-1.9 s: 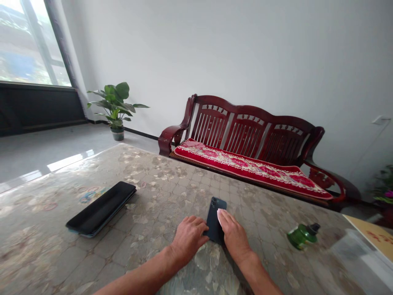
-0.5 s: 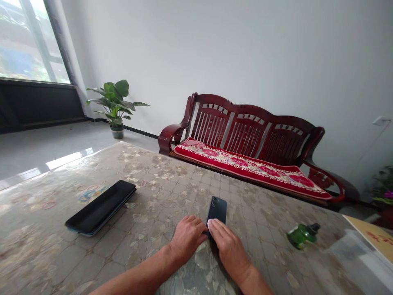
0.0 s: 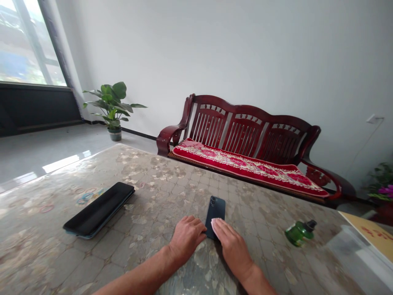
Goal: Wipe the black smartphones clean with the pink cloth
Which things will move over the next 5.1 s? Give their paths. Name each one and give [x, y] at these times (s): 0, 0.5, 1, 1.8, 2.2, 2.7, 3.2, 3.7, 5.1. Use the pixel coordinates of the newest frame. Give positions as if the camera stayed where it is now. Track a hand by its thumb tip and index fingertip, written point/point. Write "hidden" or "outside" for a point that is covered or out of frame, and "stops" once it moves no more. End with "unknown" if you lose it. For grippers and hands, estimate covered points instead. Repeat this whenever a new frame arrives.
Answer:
small pink cloth: [214, 222] [216, 226] [216, 226] [221, 216] [224, 222] [225, 217] [224, 216] [221, 211] [210, 216]
left hand: [204, 236]/[205, 233] [198, 227]/[204, 229] [205, 214]/[226, 209] [201, 230]/[201, 209] [201, 230]/[202, 211] [202, 227]/[200, 210] [197, 229]/[199, 211] [197, 231]/[197, 211] [196, 227]/[197, 209]
right hand: [224, 235]/[210, 221] [225, 240]/[212, 226] [221, 240]/[210, 230] [227, 228]/[215, 217] [233, 239]/[219, 223] [233, 232]/[221, 217] [230, 230]/[220, 215] [226, 219]/[217, 209] [216, 230]/[204, 216]

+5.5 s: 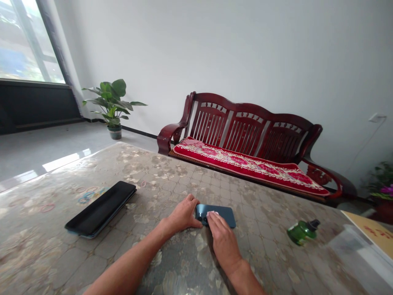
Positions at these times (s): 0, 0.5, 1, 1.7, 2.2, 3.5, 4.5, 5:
dark smartphone with blue back: [215, 216] [215, 215] [214, 215] [215, 216] [215, 216] [217, 216] [217, 209] [218, 208]
small pink cloth: [211, 214] [219, 219] [228, 219] [212, 208] [217, 209] [229, 207] [234, 202] [234, 202]
left hand: [199, 226]/[199, 208] [199, 226]/[199, 209] [199, 226]/[199, 209] [198, 225]/[198, 210] [198, 225]/[199, 210] [202, 213]/[204, 211] [208, 204]/[205, 205] [210, 203]/[206, 205]
right hand: [218, 228]/[206, 214] [226, 235]/[214, 218] [235, 236]/[222, 218] [217, 220]/[207, 207] [222, 221]/[212, 207] [235, 210]/[229, 203] [237, 214]/[229, 201] [238, 213]/[231, 200]

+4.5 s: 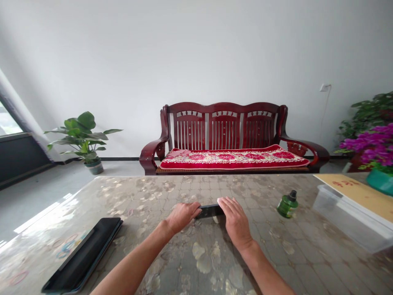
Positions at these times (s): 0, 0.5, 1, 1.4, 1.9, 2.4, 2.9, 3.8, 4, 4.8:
dark smartphone with blue back: [209, 211] [209, 210] [217, 209] [217, 205] [217, 203] [220, 202] [215, 204] [203, 208] [202, 213] [203, 217]
small pink cloth: [220, 200] [222, 199] [223, 198] [228, 195] [227, 193] [233, 195] [221, 192] [214, 199] [204, 202] [202, 208]
left hand: [199, 210]/[197, 212] [200, 209]/[198, 211] [219, 207]/[216, 208] [217, 203]/[215, 206] [216, 201]/[215, 203] [215, 199]/[217, 199] [213, 202]/[213, 200] [196, 209]/[195, 207] [193, 217]/[193, 213] [193, 223]/[194, 219]
right hand: [226, 210]/[216, 200] [227, 209]/[218, 199] [233, 209]/[222, 197] [236, 208]/[228, 193] [234, 205]/[228, 191] [235, 195]/[231, 189] [227, 199]/[222, 188] [223, 209]/[213, 198] [214, 214]/[203, 202] [211, 219]/[201, 207]

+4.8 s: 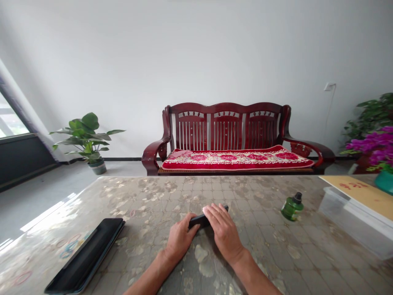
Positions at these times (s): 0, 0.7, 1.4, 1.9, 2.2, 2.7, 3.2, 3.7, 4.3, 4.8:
dark smartphone with blue back: [206, 219] [207, 218] [213, 216] [214, 208] [216, 207] [216, 205] [217, 207] [210, 210] [211, 228] [215, 229]
small pink cloth: [205, 210] [222, 203] [223, 201] [229, 203] [224, 195] [225, 194] [229, 195] [221, 210] [222, 209] [219, 211]
left hand: [195, 225]/[197, 220] [195, 224]/[196, 221] [216, 212]/[215, 213] [215, 204]/[216, 207] [214, 204]/[217, 204] [212, 203]/[214, 202] [213, 200]/[212, 196] [208, 198]/[209, 198] [205, 201]/[206, 207] [207, 207]/[211, 204]
right hand: [214, 221]/[204, 209] [229, 214]/[219, 202] [233, 214]/[223, 200] [234, 212]/[227, 198] [235, 210]/[226, 195] [235, 208]/[227, 194] [230, 199]/[228, 191] [221, 212]/[216, 201] [226, 210]/[223, 204] [222, 214]/[218, 207]

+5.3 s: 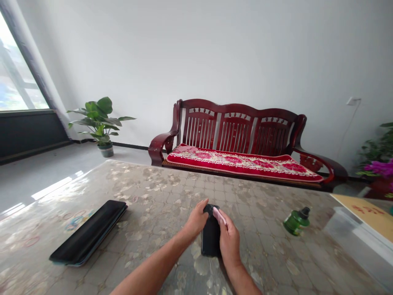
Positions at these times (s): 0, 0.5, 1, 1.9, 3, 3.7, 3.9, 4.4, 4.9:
left hand: [203, 216]/[208, 200] [203, 234]/[209, 216] [209, 257]/[211, 231] [214, 256]/[212, 230] stops
right hand: [220, 217]/[216, 210] [223, 217]/[218, 208] [219, 225]/[206, 215] [219, 225]/[206, 216] [219, 225]/[206, 215] [222, 224]/[210, 215] [221, 217]/[210, 209] [220, 218]/[209, 207] [221, 223]/[209, 213]

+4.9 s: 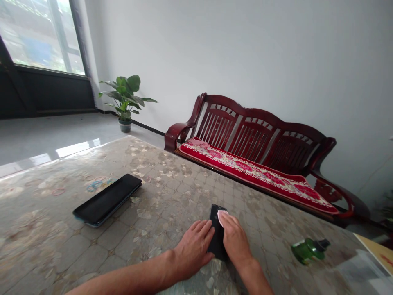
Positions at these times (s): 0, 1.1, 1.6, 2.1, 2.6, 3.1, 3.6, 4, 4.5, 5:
small pink cloth: [221, 215] [215, 214] [217, 221] [221, 225] [224, 225] [222, 229] [219, 230] [217, 219] [215, 215] [218, 240]
left hand: [215, 257]/[216, 231] [211, 255]/[210, 249] [208, 257]/[208, 253] [208, 256]/[208, 253] [210, 255]/[209, 253] [209, 254]/[209, 252] [209, 257]/[209, 254] [209, 257]/[208, 257] [209, 258]/[207, 259] [210, 224]/[221, 224]
right hand: [227, 227]/[216, 214] [220, 226]/[209, 212] [224, 233]/[212, 219] [226, 235]/[215, 223] [227, 238]/[219, 224] [225, 240]/[216, 226] [224, 243]/[213, 227] [220, 230]/[211, 219] [218, 225]/[209, 213] [223, 254]/[212, 239]

